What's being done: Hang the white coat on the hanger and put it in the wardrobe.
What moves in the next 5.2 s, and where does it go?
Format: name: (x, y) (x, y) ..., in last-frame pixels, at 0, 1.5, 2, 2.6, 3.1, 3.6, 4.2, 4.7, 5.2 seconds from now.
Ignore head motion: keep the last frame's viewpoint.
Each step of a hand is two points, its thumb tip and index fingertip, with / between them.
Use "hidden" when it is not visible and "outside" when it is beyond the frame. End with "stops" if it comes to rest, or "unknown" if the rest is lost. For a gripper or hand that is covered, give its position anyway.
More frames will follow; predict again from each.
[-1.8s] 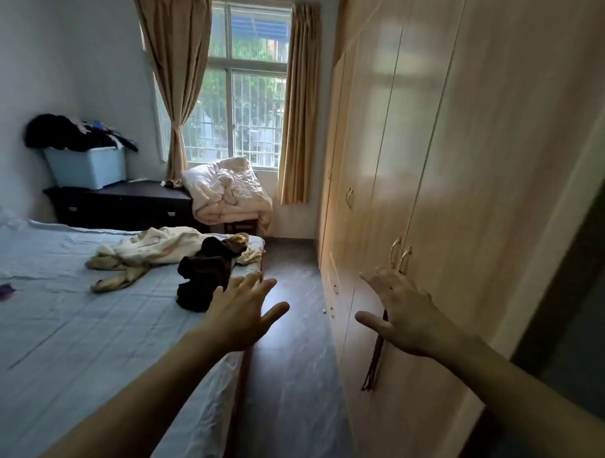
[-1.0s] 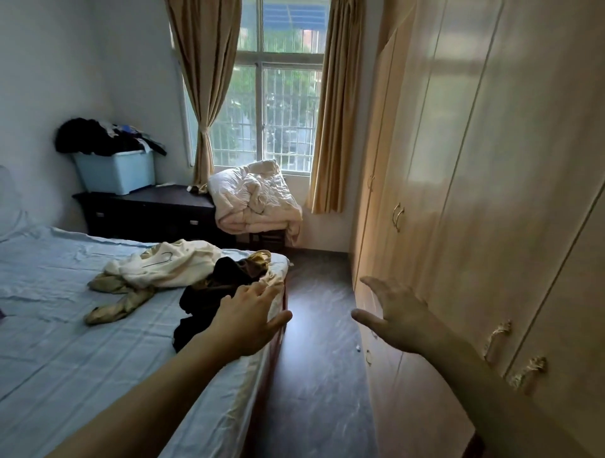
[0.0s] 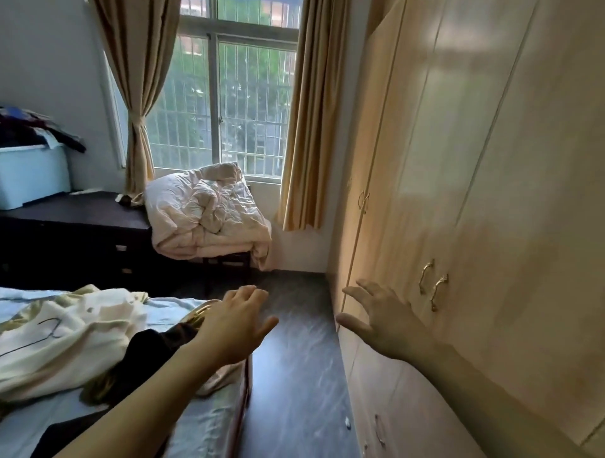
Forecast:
left hand: (278, 317)/(267, 292) (275, 202)/(270, 199) (248, 187)/(240, 185) (191, 189)/(181, 190) (151, 198)/(140, 200) (128, 216)/(116, 221) (93, 245)/(81, 255) (69, 268)/(67, 280) (68, 292)/(68, 304)
right hand: (336, 313)/(343, 284) (291, 198)/(292, 194) (261, 185)/(258, 178) (200, 183)/(192, 180) (157, 194)/(143, 192) (128, 208)/(112, 210) (79, 233)/(58, 240) (32, 269)/(16, 283) (14, 305)/(3, 318)

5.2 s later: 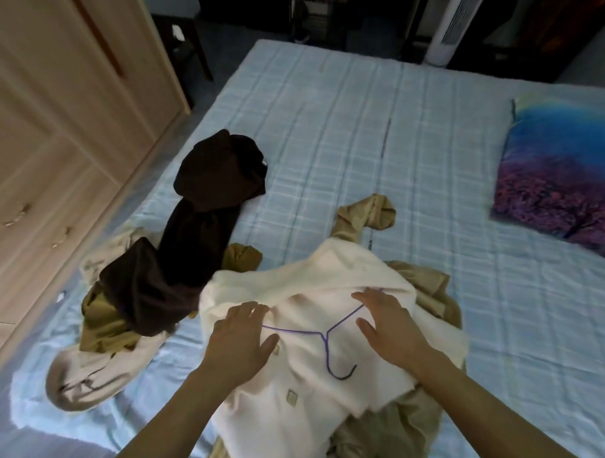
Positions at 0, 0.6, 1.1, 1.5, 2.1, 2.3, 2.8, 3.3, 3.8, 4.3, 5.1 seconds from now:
white fluffy coat: (312, 359) (312, 359) (325, 339) (317, 334) (323, 322) (322, 321) (323, 321) (324, 312) (322, 309) (314, 318) (298, 322)
purple wire hanger: (324, 329) (324, 329) (313, 307) (313, 288) (308, 263) (308, 268) (308, 271) (304, 264) (305, 262) (294, 255) (291, 255)
left hand: (278, 330)/(269, 300) (290, 343)/(291, 294) (275, 306)/(288, 289) (251, 297)/(264, 282) (284, 262)/(294, 254) (319, 260)/(318, 257) (314, 270)/(312, 273) (303, 257)/(305, 265) (310, 254)/(316, 258) (298, 250)/(295, 248) (215, 284)/(203, 280)
right hand: (357, 318)/(354, 292) (359, 320)/(348, 276) (347, 291)/(349, 267) (359, 279)/(347, 263) (356, 258)/(356, 250) (357, 265)/(357, 249) (365, 276)/(363, 262) (369, 263)/(365, 260) (362, 253)/(352, 246) (346, 253)/(346, 256) (349, 260)/(344, 257)

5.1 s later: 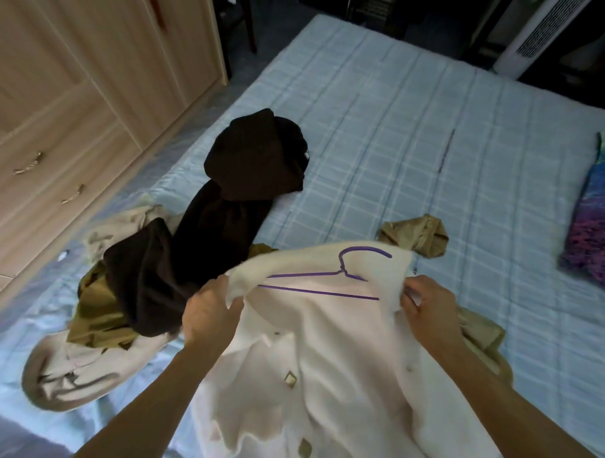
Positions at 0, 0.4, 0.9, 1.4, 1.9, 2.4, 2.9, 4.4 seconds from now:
white fluffy coat: (331, 364) (331, 363) (338, 368) (341, 370) (344, 381) outside hidden hidden
purple wire hanger: (336, 279) (317, 288) (350, 277) (355, 284) (366, 296) (405, 319) hidden hidden
left hand: (238, 297)/(224, 289) (289, 319)/(280, 318) (257, 295)/(264, 256) (279, 292)/(295, 258) (277, 297)/(286, 272) (236, 365)/(263, 312) unknown
right hand: (406, 300)/(403, 296) (380, 311)/(380, 308) (419, 305)/(419, 300) (428, 311)/(443, 293) (411, 333)/(415, 304) (489, 359)/(496, 331) unknown

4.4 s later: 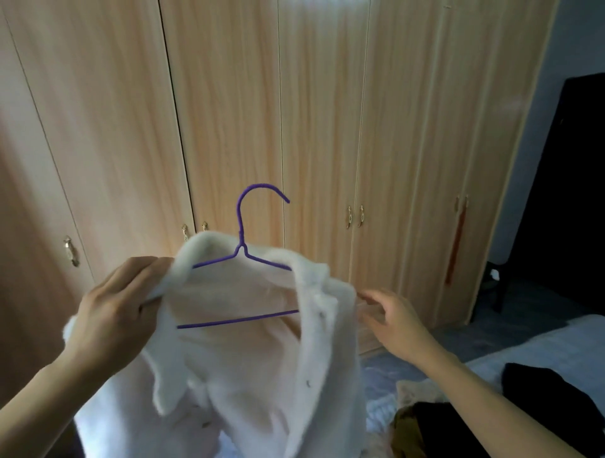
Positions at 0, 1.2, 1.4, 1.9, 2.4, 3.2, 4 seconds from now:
white fluffy coat: (236, 364) (236, 375) (238, 371) (235, 372) (243, 408) (260, 431) (271, 426)
purple wire hanger: (242, 264) (219, 272) (222, 266) (239, 274) (240, 288) (285, 308) (296, 306)
left hand: (144, 293)/(168, 261) (128, 315)/(150, 282) (141, 306)/(156, 278) (144, 311)/(161, 278) (148, 329)/(166, 295) (192, 346)/(210, 311) (145, 368)/(150, 367)
right hand: (356, 312)/(356, 287) (347, 275)/(348, 278) (337, 301)/(335, 295) (333, 281)/(327, 277) (339, 308)/(336, 306) (306, 318)/(304, 290) (317, 312)/(323, 290)

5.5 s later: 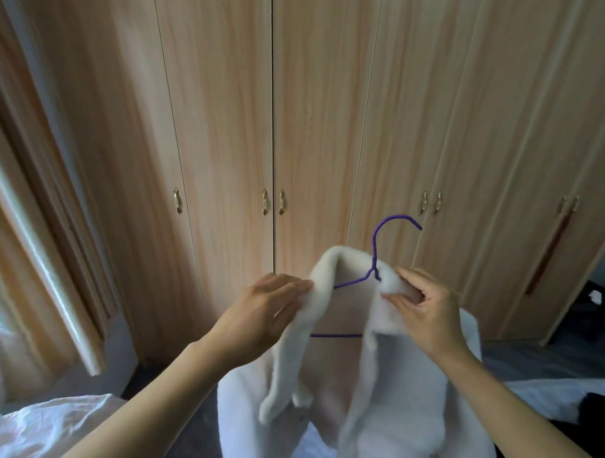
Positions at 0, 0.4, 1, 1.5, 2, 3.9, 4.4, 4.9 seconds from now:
white fluffy coat: (345, 373) (326, 369) (278, 352) (289, 290) (288, 251) (248, 214) (260, 229) (300, 229)
purple wire hanger: (366, 286) (351, 286) (291, 269) (294, 235) (285, 215) (255, 199) (272, 214) (309, 216)
wooden wardrobe door: (318, 142) (318, 142) (318, 142) (318, 142) (318, 142) (308, 152) (316, 159) (356, 155)
left hand: (300, 299)/(312, 281) (287, 301)/(301, 274) (244, 284)/(260, 262) (267, 242)/(272, 227) (264, 230)/(266, 211) (238, 198)/(240, 191) (255, 212)/(260, 206) (293, 214)/(299, 206)
right hand: (382, 294)/(388, 277) (366, 294)/(368, 275) (331, 288)/(335, 262) (324, 247)/(326, 233) (311, 222)/(311, 209) (270, 191)/(273, 198) (293, 208)/(302, 209) (352, 236)/(351, 224)

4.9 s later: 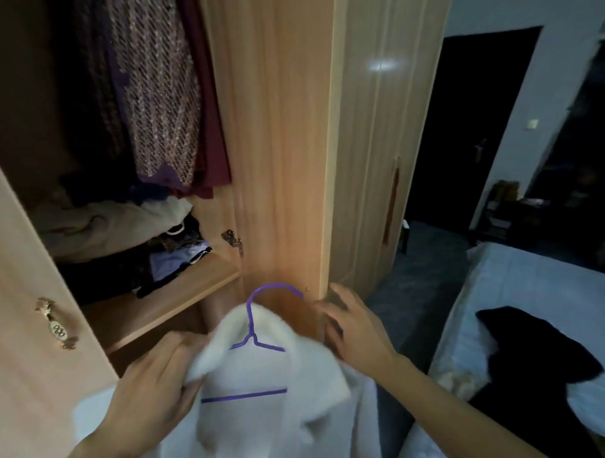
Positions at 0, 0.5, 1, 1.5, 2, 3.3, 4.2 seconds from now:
white fluffy coat: (251, 406) (292, 374) (261, 377) (166, 408) (124, 384) (161, 410) outside
purple wire hanger: (251, 351) (291, 314) (258, 310) (162, 324) (119, 305) (117, 336) outside
wooden wardrobe door: (281, 170) (302, 154) (295, 163) stops
wooden wardrobe door: (38, 349) (38, 349) (38, 349) (38, 349) (38, 349) outside hidden
left hand: (205, 370)/(210, 339) (251, 330)/(252, 306) (215, 326)/(213, 303) (104, 355)/(105, 330) (69, 328)/(72, 304) (14, 345)/(31, 315) unknown
right hand: (331, 326)/(315, 304) (351, 289)/(361, 256) (316, 326)/(314, 294) (243, 322)/(228, 299) (195, 302)/(184, 280) (198, 319)/(184, 296) outside

